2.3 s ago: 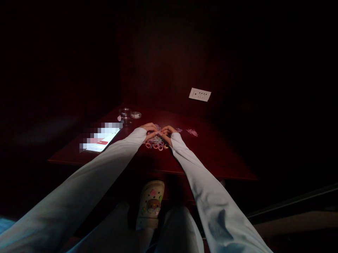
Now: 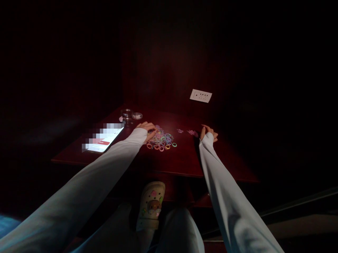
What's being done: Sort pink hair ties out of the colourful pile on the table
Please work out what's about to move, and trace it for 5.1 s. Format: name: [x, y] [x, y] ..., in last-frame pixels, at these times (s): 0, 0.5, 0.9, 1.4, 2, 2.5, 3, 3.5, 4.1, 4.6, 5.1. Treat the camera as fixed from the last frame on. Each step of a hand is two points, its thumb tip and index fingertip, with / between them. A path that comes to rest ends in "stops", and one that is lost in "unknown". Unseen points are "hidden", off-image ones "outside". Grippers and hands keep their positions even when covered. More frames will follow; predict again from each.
pink hair tie: hidden hidden hidden hidden hidden hidden hidden [160, 130] [161, 130] [165, 127] [166, 126]
left hand: [155, 131]/[157, 132] [148, 131]/[153, 132] [148, 131]/[152, 131] [146, 128]/[150, 128] [159, 136]/[161, 132] [158, 136]/[159, 134] [156, 133]/[158, 129] [156, 133]/[159, 127] [157, 134]/[159, 128] [155, 134]/[158, 129] [157, 132]/[157, 131]
right hand: [205, 128]/[201, 125] [166, 134]/[159, 133] [155, 139]/[155, 133] [161, 132]/[159, 130] [164, 128]/[164, 128] [164, 130]/[162, 134] [162, 131]/[161, 131] [159, 131]/[159, 130] [159, 129]/[160, 131] [164, 126]/[163, 128] [166, 125]/[165, 128]

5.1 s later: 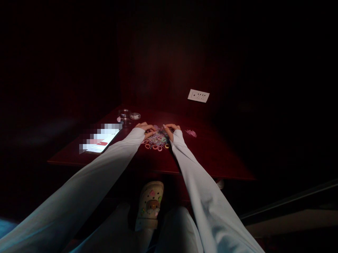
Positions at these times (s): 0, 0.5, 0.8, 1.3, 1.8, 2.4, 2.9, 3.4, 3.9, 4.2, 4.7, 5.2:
pink hair tie: [164, 126] [164, 126] [163, 126] [176, 126] [196, 130] hidden hidden hidden hidden hidden hidden hidden
left hand: [154, 132]/[154, 131] [152, 125]/[155, 131] [153, 131]/[154, 129] [154, 134]/[153, 131] [157, 136]/[154, 130] [156, 136]/[156, 128] [156, 135]/[157, 127] [158, 137]/[159, 126] [157, 136]/[159, 127] [155, 131]/[157, 126] [156, 132]/[149, 134] [154, 129]/[152, 131]
right hand: [163, 124]/[162, 127] [163, 123]/[163, 128] [163, 124]/[163, 128] [177, 122]/[176, 127] [197, 128]/[197, 131] [164, 126]/[164, 131] [157, 126]/[157, 130] [154, 130]/[155, 131] [156, 129]/[156, 131] [156, 129]/[157, 132] [155, 134]/[156, 134] [155, 134]/[155, 132]

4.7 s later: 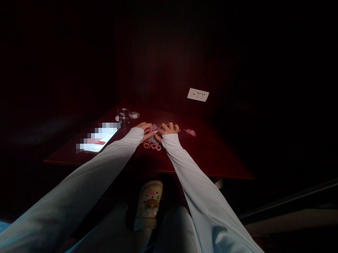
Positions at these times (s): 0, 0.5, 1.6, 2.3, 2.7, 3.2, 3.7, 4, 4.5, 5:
pink hair tie: hidden [154, 131] [155, 131] [196, 128] [194, 131] hidden hidden hidden hidden hidden
left hand: [155, 131]/[148, 133] [152, 128]/[151, 131] [152, 128]/[150, 131] [148, 124]/[150, 122] [147, 125]/[149, 124] [149, 126]/[150, 125] [147, 121]/[149, 123] [148, 123]/[149, 125] [152, 127]/[155, 129] [154, 132]/[157, 132]
right hand: [154, 133]/[154, 134] [154, 133]/[154, 131] [152, 130]/[154, 133] [197, 126]/[196, 129] [196, 127]/[196, 131] [170, 128]/[171, 136] [173, 128]/[171, 132] [167, 131]/[163, 131] [165, 132]/[162, 132] [160, 139]/[159, 136]

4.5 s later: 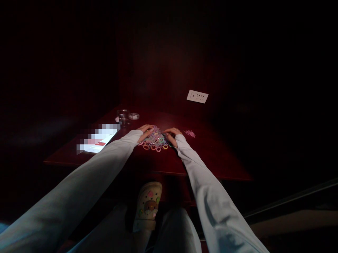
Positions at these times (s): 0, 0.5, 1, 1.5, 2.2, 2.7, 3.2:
right hand: [165, 133]/[162, 133] [160, 140]/[159, 137] [164, 136]/[166, 140] [165, 151]/[164, 146] [163, 149]/[162, 146] [162, 145]/[162, 145] [163, 149]/[162, 147]

